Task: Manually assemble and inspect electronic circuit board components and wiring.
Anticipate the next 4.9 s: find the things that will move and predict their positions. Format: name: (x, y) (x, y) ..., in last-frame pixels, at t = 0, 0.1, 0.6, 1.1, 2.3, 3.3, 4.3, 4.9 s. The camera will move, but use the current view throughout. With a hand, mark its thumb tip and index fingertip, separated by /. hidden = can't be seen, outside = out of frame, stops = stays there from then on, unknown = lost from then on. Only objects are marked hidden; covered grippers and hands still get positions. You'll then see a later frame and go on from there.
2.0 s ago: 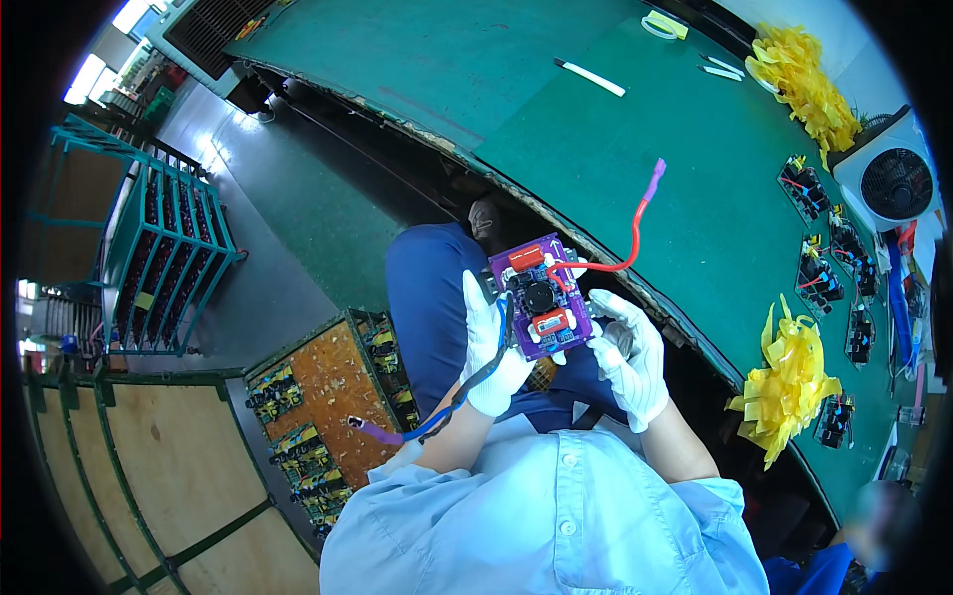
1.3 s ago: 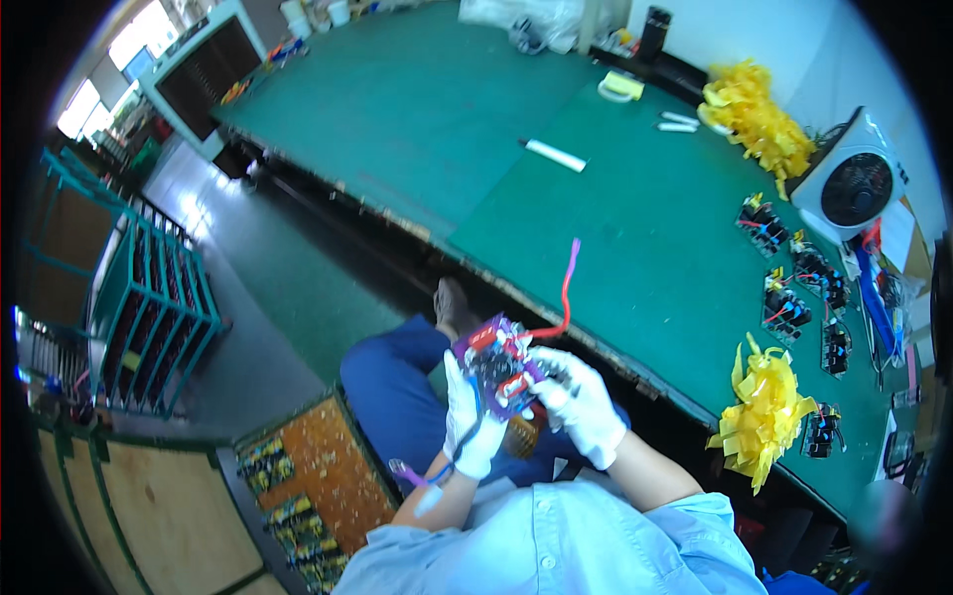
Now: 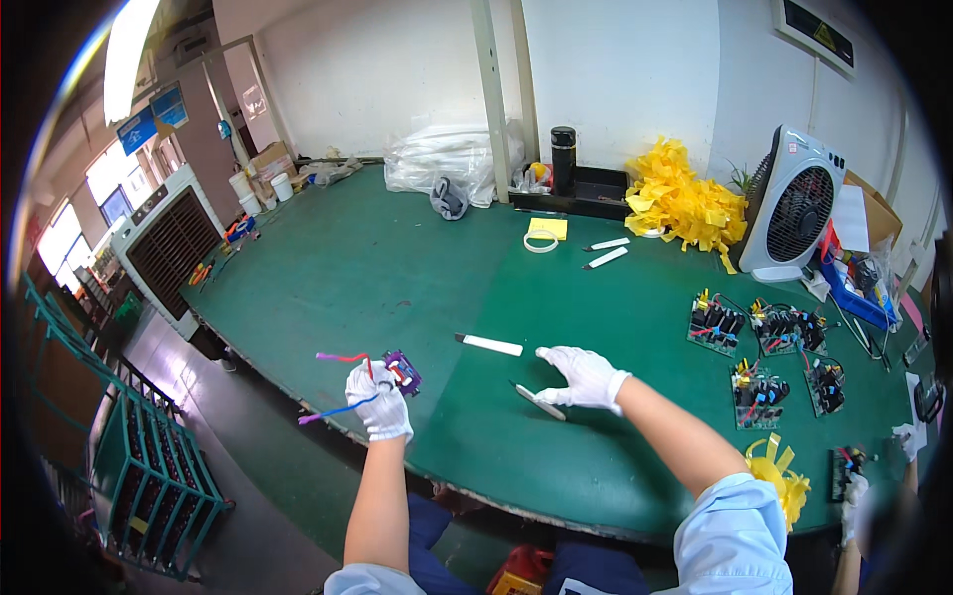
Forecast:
purple circuit board with red and blue wires: (398, 373) (394, 367) (378, 410) (370, 423) (382, 385) (459, 382) (402, 386) (402, 386)
yellow sticky note pad: (548, 229) (548, 229) (548, 229) (548, 229) (524, 262) (491, 444) (511, 453) (502, 451)
clear pen with black cap: hidden hidden hidden (533, 220) (557, 209) (530, 458) (587, 430) (589, 418)
left hand: (384, 372)/(381, 371) (384, 362)/(380, 363) (359, 400)/(361, 398) (347, 411)/(353, 412) (350, 372)/(364, 373) (484, 380)/(454, 375) (532, 453)/(505, 419) (528, 450)/(502, 418)
right hand: (537, 399)/(542, 355) (548, 375)/(552, 353) (559, 227)/(559, 220) (554, 223)/(554, 221) (552, 256)/(548, 254) (508, 489)/(516, 447) (542, 417)/(547, 415) (530, 415)/(537, 424)

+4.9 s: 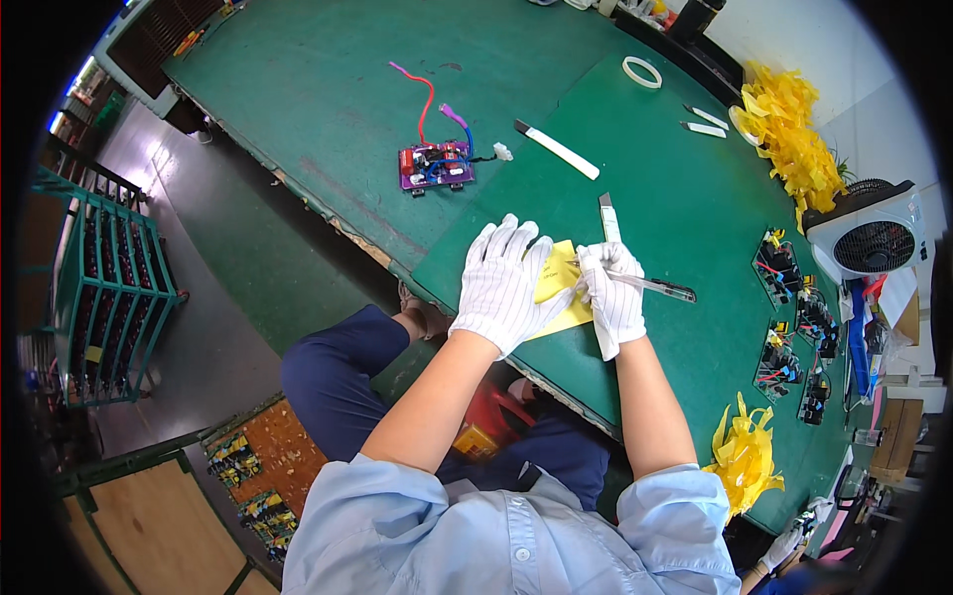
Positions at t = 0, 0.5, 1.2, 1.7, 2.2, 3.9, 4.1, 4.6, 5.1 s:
right hand: (579, 249)/(581, 262) (572, 255)/(589, 275) (574, 257)/(589, 275) (597, 243)/(604, 262) stops

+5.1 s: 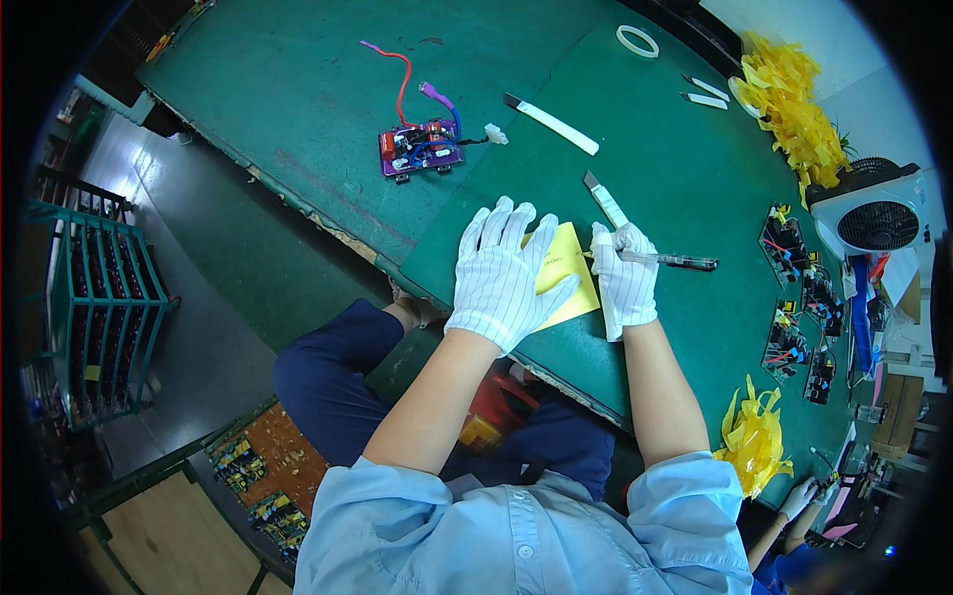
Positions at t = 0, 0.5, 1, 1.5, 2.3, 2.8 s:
purple circuit board with red and blue wires: (420, 147) (420, 147) (420, 147) (437, 141) (447, 175) (446, 211)
yellow sticky note pad: (560, 274) (561, 274) (554, 274) (550, 268) (545, 290) (558, 327)
clear pen with black cap: (652, 259) (650, 261) (670, 257) (664, 301) (570, 308) (572, 323)
left hand: (562, 275)/(546, 220) (565, 276)/(548, 219) (551, 258)/(536, 213) (441, 152)/(411, 99) (443, 172)/(434, 169) (440, 225)/(436, 212)
right hand: (591, 227)/(606, 251) (592, 228)/(606, 253) (623, 213)/(610, 217) (638, 238)/(621, 221) (543, 311)/(542, 242) (563, 312)/(552, 283)

